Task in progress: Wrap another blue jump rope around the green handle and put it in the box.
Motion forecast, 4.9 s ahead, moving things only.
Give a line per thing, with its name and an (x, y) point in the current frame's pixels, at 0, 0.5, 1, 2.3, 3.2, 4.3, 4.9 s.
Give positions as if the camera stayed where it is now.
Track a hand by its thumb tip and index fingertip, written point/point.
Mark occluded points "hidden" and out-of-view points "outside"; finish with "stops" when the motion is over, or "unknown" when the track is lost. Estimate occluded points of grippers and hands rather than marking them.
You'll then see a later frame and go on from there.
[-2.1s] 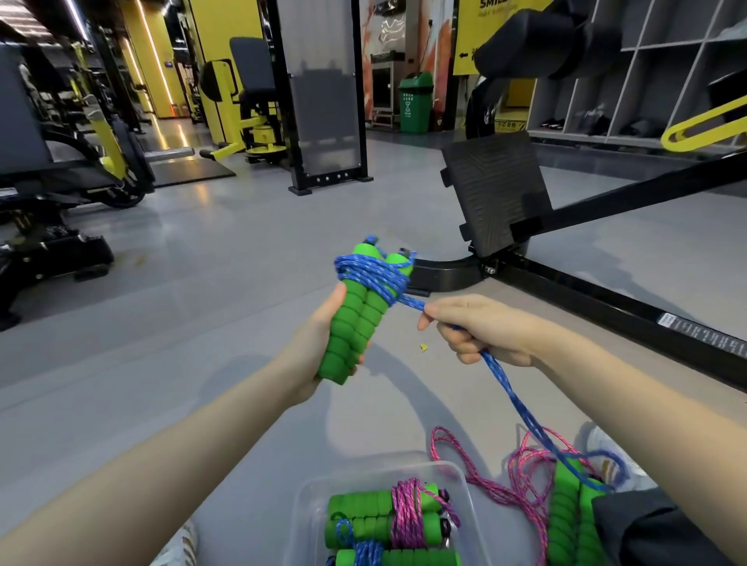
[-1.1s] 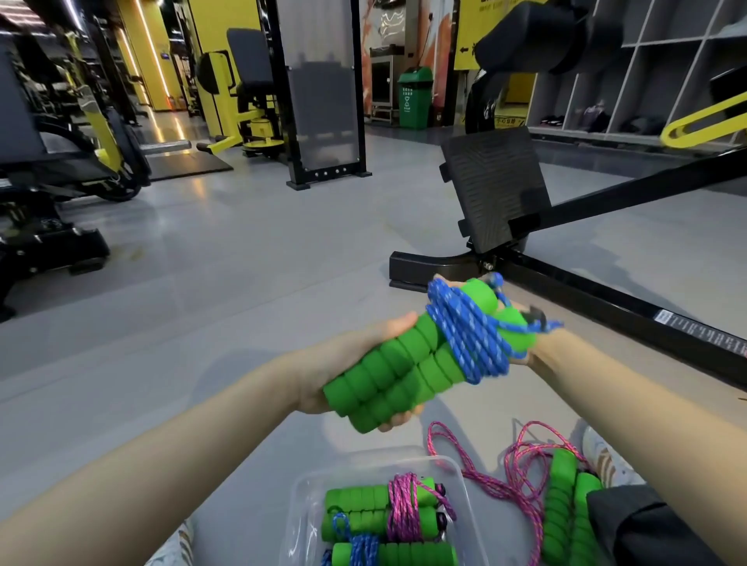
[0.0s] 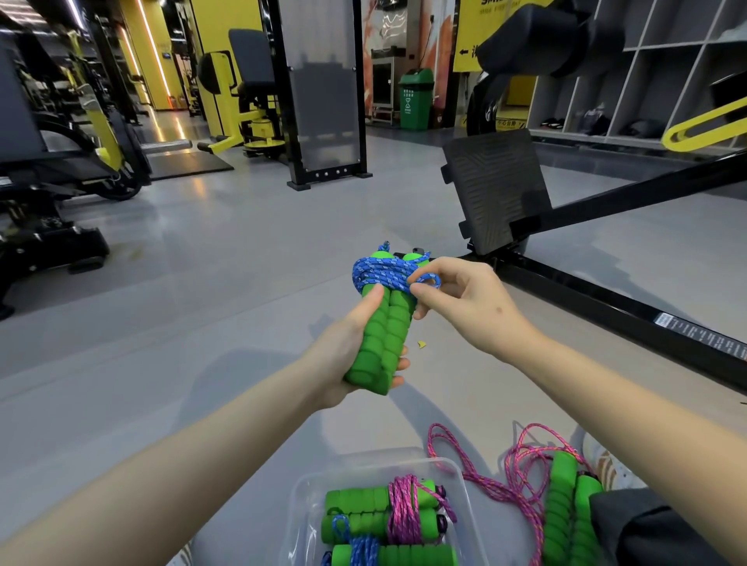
blue jump rope with green handles: (386, 313) (386, 303) (394, 313) (394, 313) (388, 324) (380, 325) (407, 364)
left hand: (386, 285)/(410, 323) (381, 277)/(411, 322) (393, 295)/(417, 327) (396, 301)/(404, 325) (388, 309)/(397, 338) (387, 299)/(405, 309) (416, 435)/(413, 395)
right hand: (413, 285)/(409, 286) (438, 243)/(430, 245) (433, 257)/(448, 239) (419, 274)/(410, 265) (406, 287)/(407, 270) (395, 296)/(394, 302) (380, 379)/(389, 341)

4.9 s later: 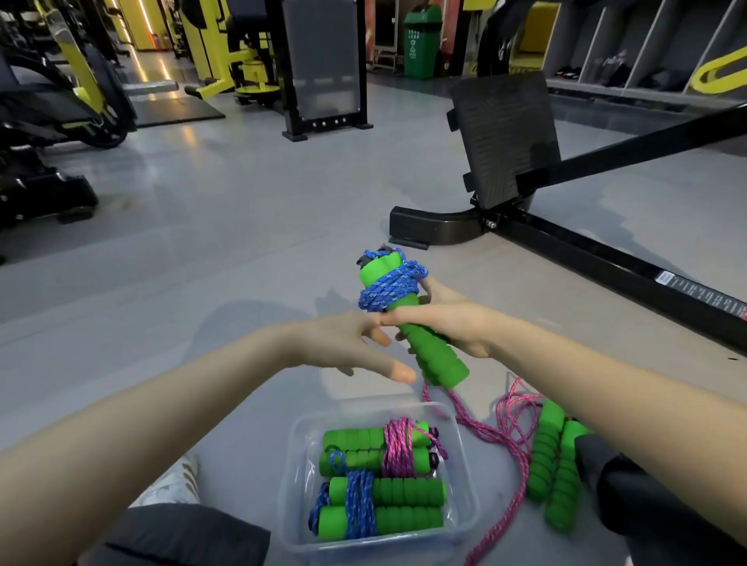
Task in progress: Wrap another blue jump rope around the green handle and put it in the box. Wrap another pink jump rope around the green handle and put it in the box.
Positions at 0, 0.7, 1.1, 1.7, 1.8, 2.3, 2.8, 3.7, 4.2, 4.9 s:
blue jump rope with green handles: (406, 308) (357, 438) (355, 448) (369, 442) stops
pink jump rope with green handles: (554, 461) (554, 461) (554, 461) (554, 461) (554, 461) (554, 461) (554, 461) (528, 439) (446, 355) (343, 355)
left hand: (414, 374)/(411, 339) (331, 406)/(335, 429) (325, 434)/(320, 451) (344, 467)/(330, 413) (335, 465)/(327, 427) (344, 478)/(342, 409) (355, 459)/(340, 420) (477, 407)/(464, 382) (434, 361)/(444, 367) (390, 354)/(390, 366)
right hand: (378, 322)/(388, 286) (365, 463)/(349, 389) (362, 466)/(342, 401) (389, 457)/(377, 412) (386, 456)/(372, 410) (382, 448)/(369, 402) (391, 439)/(378, 406) (548, 473)/(512, 444) (413, 362)/(408, 334) (379, 317)/(362, 302)

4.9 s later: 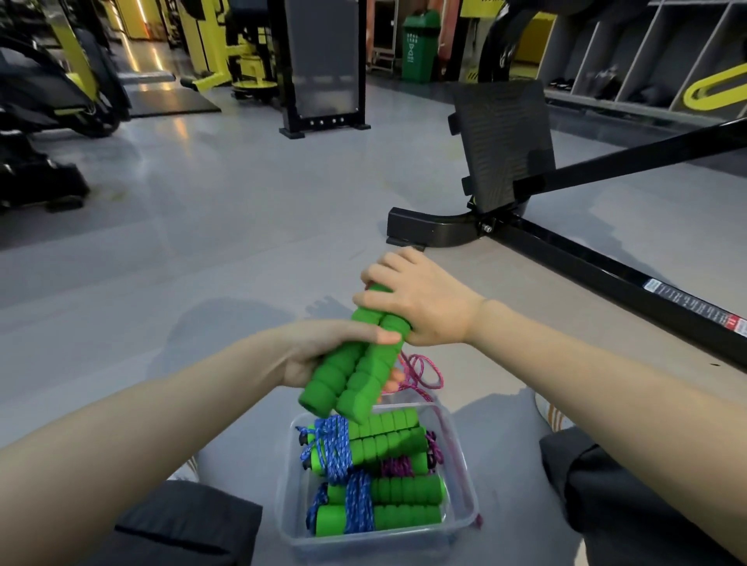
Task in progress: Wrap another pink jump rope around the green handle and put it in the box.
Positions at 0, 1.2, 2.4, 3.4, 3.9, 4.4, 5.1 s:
pink jump rope with green handles: (360, 350) (269, 325) (344, 253) (241, 239) (292, 223) (260, 273) (333, 300)
left hand: (399, 352)/(397, 365) (282, 345)/(284, 356) (364, 227)/(377, 245) (262, 217)/(269, 230) (315, 200)/(323, 210) (292, 262)/(290, 279) (365, 302)/(360, 324)
right hand: (385, 317)/(368, 302) (414, 273)/(440, 287) (408, 265)/(409, 280) (436, 261)/(435, 281) (376, 313)/(382, 315) (464, 294)/(477, 280) (355, 245)/(352, 237)

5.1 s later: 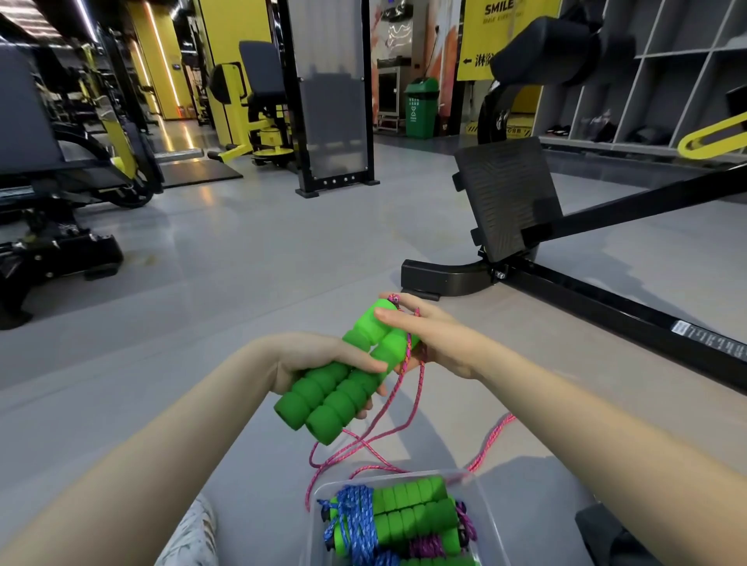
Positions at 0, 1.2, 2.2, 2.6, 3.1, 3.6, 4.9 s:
pink jump rope with green handles: (353, 369) (372, 357) (363, 325) (352, 329) (398, 363) (397, 301) (366, 291)
left hand: (384, 371)/(379, 391) (385, 364)/(391, 404) (357, 288)/(379, 358) (357, 301)/(354, 358) (395, 344)/(358, 382) (386, 268)/(408, 341) (351, 267)/(368, 319)
right hand: (371, 315)/(368, 303) (383, 321)/(379, 287) (415, 301)/(409, 326) (402, 350)/(395, 352) (424, 335)/(415, 337) (416, 314)/(432, 335) (410, 329)/(400, 335)

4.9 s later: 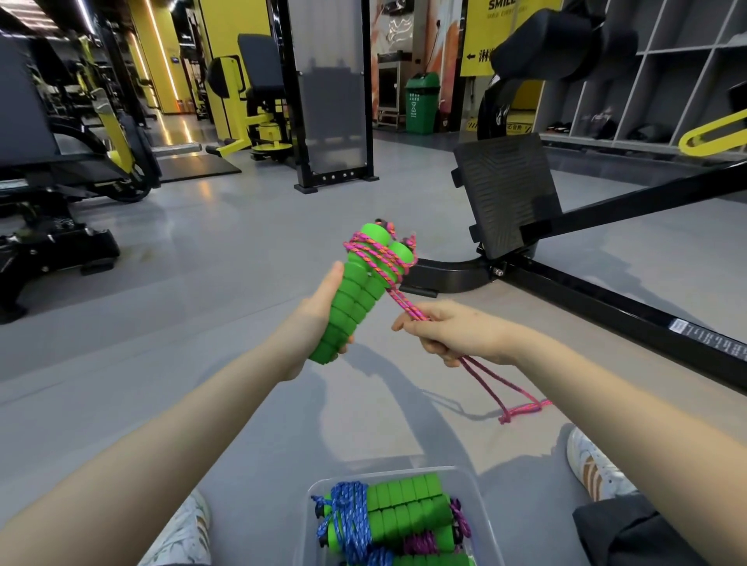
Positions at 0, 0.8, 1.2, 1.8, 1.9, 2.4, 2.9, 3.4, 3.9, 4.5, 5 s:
pink jump rope with green handles: (362, 287) (326, 307) (420, 374) (367, 333) (383, 350) (433, 341) (367, 298) (350, 300) (390, 358) (427, 334) (356, 300)
left hand: (346, 262)/(364, 315) (316, 294)/(297, 341) (403, 358)/(399, 360) (366, 311)/(338, 357) (383, 332)/(340, 370) (411, 337)/(406, 364) (349, 276)/(359, 330) (330, 277)/(359, 322) (388, 346)/(346, 367) (401, 328)/(403, 351) (337, 279)/(351, 328)
right hand: (406, 325)/(395, 332) (397, 300)/(419, 325) (428, 274)/(446, 299) (429, 238)/(476, 262) (412, 245)/(446, 272) (443, 307)/(457, 324) (430, 279)/(424, 308) (406, 309)/(421, 335) (416, 284)/(443, 300) (429, 294)/(437, 311) (402, 313)/(411, 336)

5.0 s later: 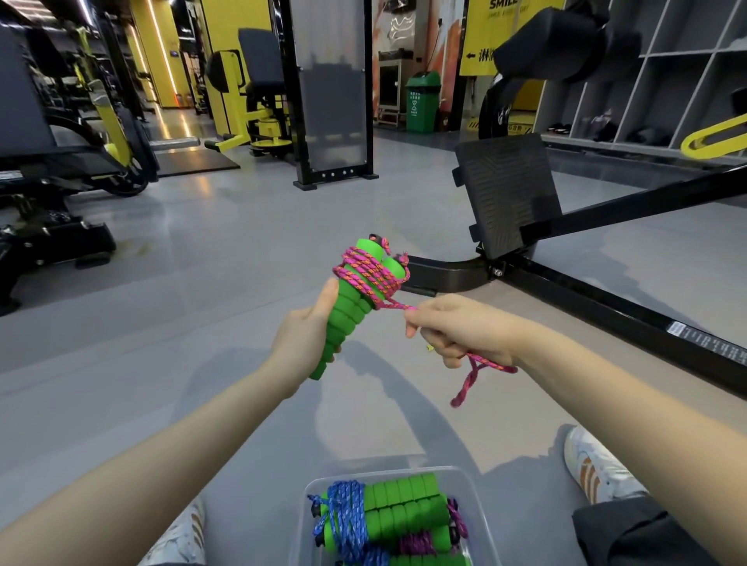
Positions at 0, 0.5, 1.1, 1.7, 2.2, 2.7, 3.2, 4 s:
pink jump rope with green handles: (356, 298) (347, 329) (349, 353) (310, 322) (424, 412) (340, 312) (360, 316) (383, 320)
left hand: (337, 275)/(350, 325) (346, 315)/(311, 346) (352, 345)/(312, 357) (309, 315)/(276, 343) (407, 400)/(397, 387) (314, 290)/(346, 326) (344, 286)/(370, 338) (355, 297)/(393, 332)
right hand: (403, 311)/(412, 335) (429, 334)/(435, 340) (434, 297)/(446, 301) (378, 258)/(390, 274) (457, 200)/(455, 183) (425, 332)/(426, 340) (402, 281)/(387, 258) (421, 263)/(411, 264)

